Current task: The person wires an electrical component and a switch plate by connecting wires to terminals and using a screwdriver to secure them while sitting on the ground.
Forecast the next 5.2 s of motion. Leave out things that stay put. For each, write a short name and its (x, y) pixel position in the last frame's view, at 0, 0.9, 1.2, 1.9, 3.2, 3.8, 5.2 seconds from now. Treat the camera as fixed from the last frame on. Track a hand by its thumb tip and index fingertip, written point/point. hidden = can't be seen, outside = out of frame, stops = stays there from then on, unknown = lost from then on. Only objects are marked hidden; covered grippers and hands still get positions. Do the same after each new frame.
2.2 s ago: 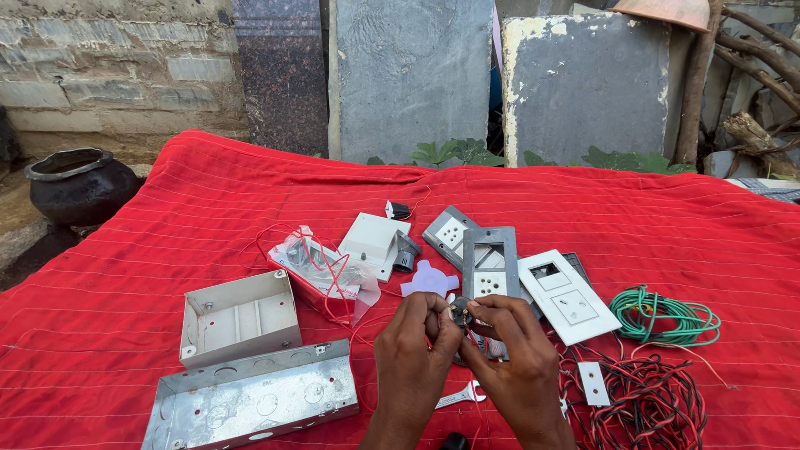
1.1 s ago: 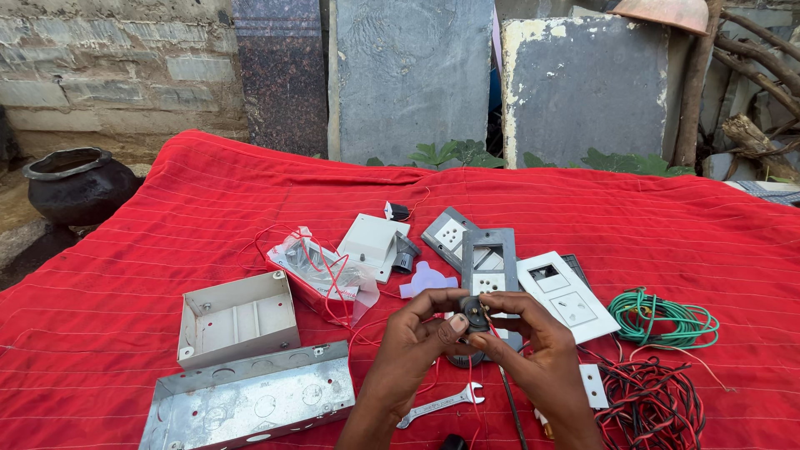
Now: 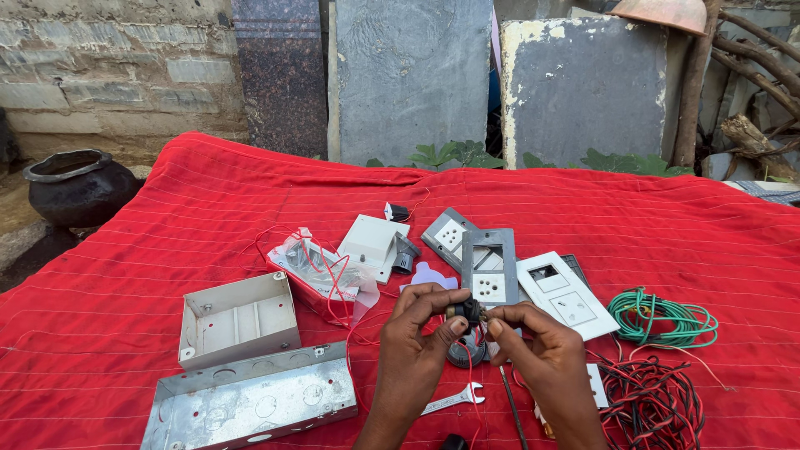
black round bulb holder: (466, 312) (470, 316) (469, 315) (469, 335) (479, 337) (459, 324) (475, 313)
left hand: (468, 322)/(467, 295) (457, 309)/(465, 295) (460, 310)/(462, 297) (456, 317)/(477, 311) (468, 326)/(486, 321) (439, 303)/(457, 311) (460, 323)/(459, 316)
right hand: (494, 326)/(487, 315) (495, 327)/(498, 313) (489, 324)/(492, 309) (494, 349)/(490, 332) (500, 341)/(501, 336) (498, 343)/(490, 312) (485, 326)/(483, 306)

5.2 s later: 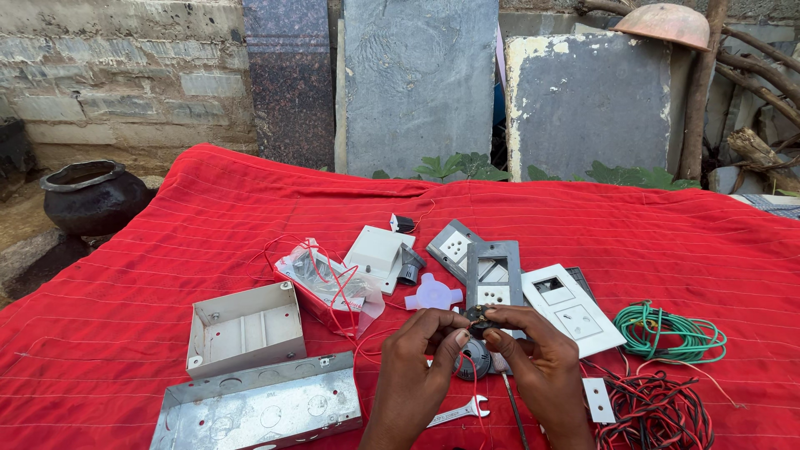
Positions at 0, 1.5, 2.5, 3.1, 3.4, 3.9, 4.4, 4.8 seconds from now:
black round bulb holder: (480, 321) (470, 321) (475, 323) (475, 330) (475, 330) (473, 327) (470, 322) (459, 317)
left hand: (466, 332)/(464, 325) (476, 339)/(468, 304) (474, 339)/(472, 306) (472, 340)/(477, 313) (468, 341)/(474, 315) (485, 352)/(477, 309) (484, 342)/(463, 308) (478, 335)/(452, 303)
right hand: (490, 334)/(488, 314) (482, 353)/(487, 310) (492, 336)/(486, 306) (498, 337)/(488, 319) (498, 333)/(489, 322) (512, 337)/(511, 306) (502, 341)/(493, 310) (483, 350)/(479, 308)

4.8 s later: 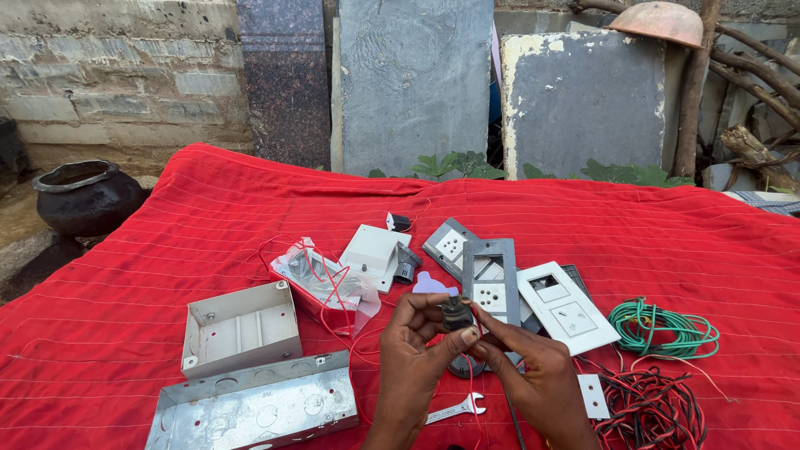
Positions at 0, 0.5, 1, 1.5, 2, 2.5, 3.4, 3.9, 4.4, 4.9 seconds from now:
black round bulb holder: (456, 315) (462, 319) (460, 316) (468, 321) (474, 322) (446, 312) (416, 310) (409, 309) (388, 308) (380, 314)
screwdriver with translucent handle: (508, 394) (508, 394) (508, 394) (508, 394) (508, 394) (501, 374) (538, 330) (519, 354) (524, 334) (474, 342)
thin red wire: (356, 342) (356, 341) (355, 341) (354, 336) (368, 327) (355, 335) (349, 347) (347, 344) (385, 342) (386, 344)
left hand: (475, 333)/(449, 301) (468, 341)/(464, 288) (471, 343)/(458, 299) (475, 342)/(458, 304) (478, 339)/(468, 305) (446, 333)/(444, 281) (396, 289)/(427, 295) (400, 293)/(420, 297) (369, 281)/(401, 298) (358, 283)/(395, 308)
right hand: (480, 347)/(476, 306) (493, 340)/(486, 308) (509, 331)/(503, 301) (489, 335)/(489, 311) (499, 330)/(499, 318) (496, 363)/(511, 355) (552, 323)/(558, 312) (538, 375)/(538, 352) (539, 362)/(525, 323) (502, 361)/(459, 318)

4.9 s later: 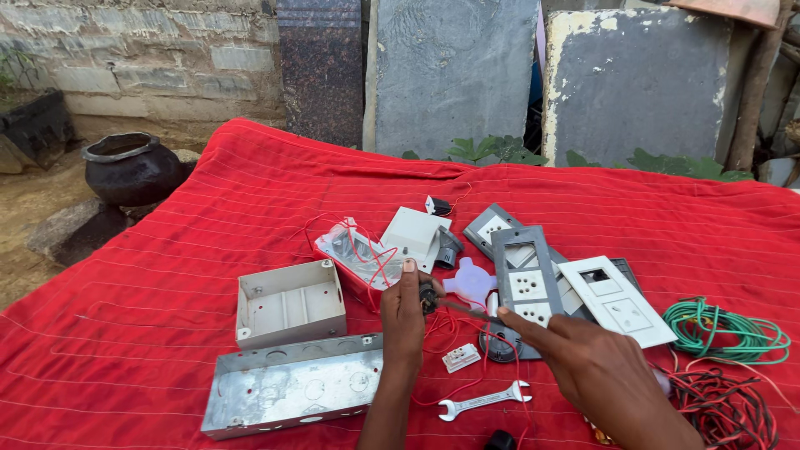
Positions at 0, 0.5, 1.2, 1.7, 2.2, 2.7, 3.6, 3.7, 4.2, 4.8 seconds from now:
black round bulb holder: (426, 297) (446, 269) (476, 291) (473, 290) (475, 290) stops
screwdriver with translucent handle: (531, 329) (566, 323) (558, 337) (555, 336) (558, 337) (567, 334) (563, 346) (561, 346) (559, 357) (541, 361)
thin red wire: (431, 328) (442, 312) (392, 324) (391, 323) (391, 322) (387, 316) stops
left hand: (405, 266)/(440, 293) (432, 242)/(462, 265) (468, 259)/(493, 287) (466, 256)/(488, 288) (469, 258)/(488, 290) (475, 255)/(492, 287) (476, 259)/(486, 294) (476, 260)/(486, 294) (481, 266)/(486, 297) (480, 266)/(486, 294)
right hand: (551, 350)/(507, 305) (573, 339)/(529, 293) (564, 357)/(531, 310) (566, 355)/(531, 312) (564, 353)/(533, 310) (574, 352)/(541, 311) (569, 365)/(538, 314) (569, 365)/(537, 314) (565, 375)/(536, 320) (539, 369)/(526, 336)

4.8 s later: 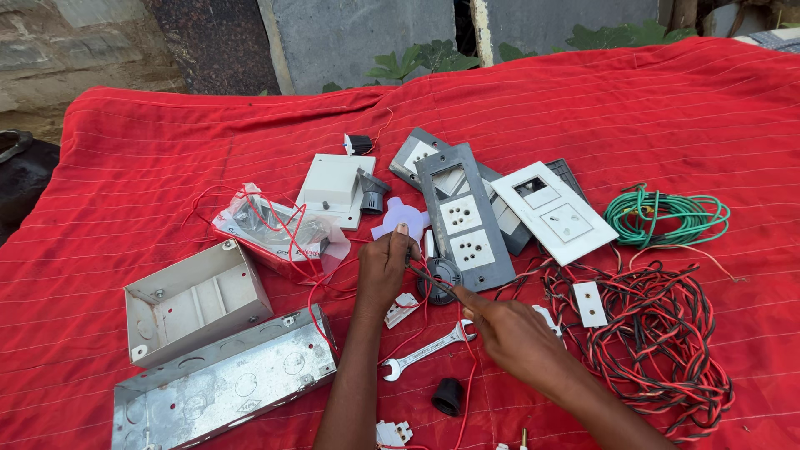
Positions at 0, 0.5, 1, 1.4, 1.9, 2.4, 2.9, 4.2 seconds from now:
black round bulb holder: (408, 254) (403, 253) (407, 256) (412, 258) (410, 254) (446, 253) (462, 258) (448, 254)
screwdriver with translucent handle: (481, 310) (475, 329) (475, 336) (474, 338) (492, 313) (511, 293) (516, 282) (523, 271)
thin red wire: (311, 296) (313, 295) (314, 296) (314, 298) (312, 297) (314, 315) (316, 321) (314, 312)
left hand: (402, 226)/(417, 253) (389, 227)/(413, 247) (399, 228)/(419, 255) (407, 230)/(422, 256) (404, 224)/(422, 252) (428, 226)/(463, 232) (453, 233)/(481, 240) (426, 219)/(468, 236)
right hand: (478, 319)/(463, 288) (464, 313)/(435, 310) (459, 321)/(442, 303) (467, 332)/(447, 292) (485, 319)/(455, 274) (473, 279)/(471, 277) (476, 273)/(478, 269) (482, 268)/(493, 241)

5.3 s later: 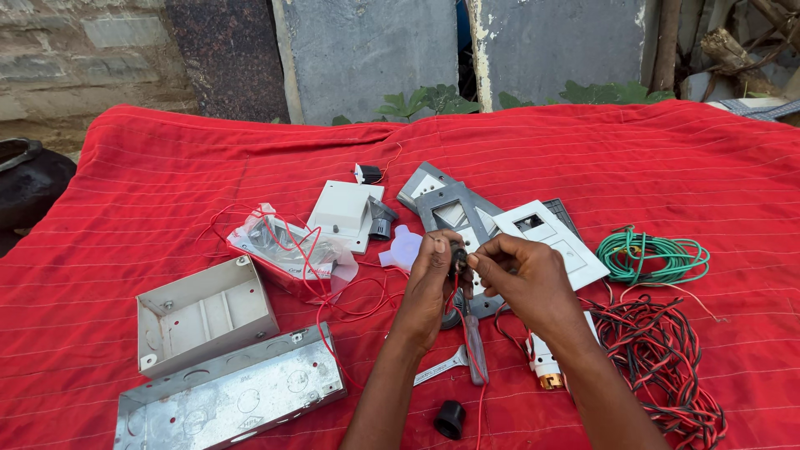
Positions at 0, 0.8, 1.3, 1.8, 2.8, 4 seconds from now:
black round bulb holder: (459, 259) (460, 268) (460, 271) (455, 269) (428, 260) (469, 264)
left hand: (440, 240)/(461, 242) (444, 237)/(470, 260) (444, 238)/(465, 259) (440, 238)/(462, 257) (407, 232)/(427, 249) (443, 238)/(478, 244)
right hand: (473, 260)/(476, 262) (478, 266)/(466, 253) (476, 259)/(476, 259) (483, 269)/(468, 250) (515, 244)/(514, 234) (494, 265)/(484, 241)

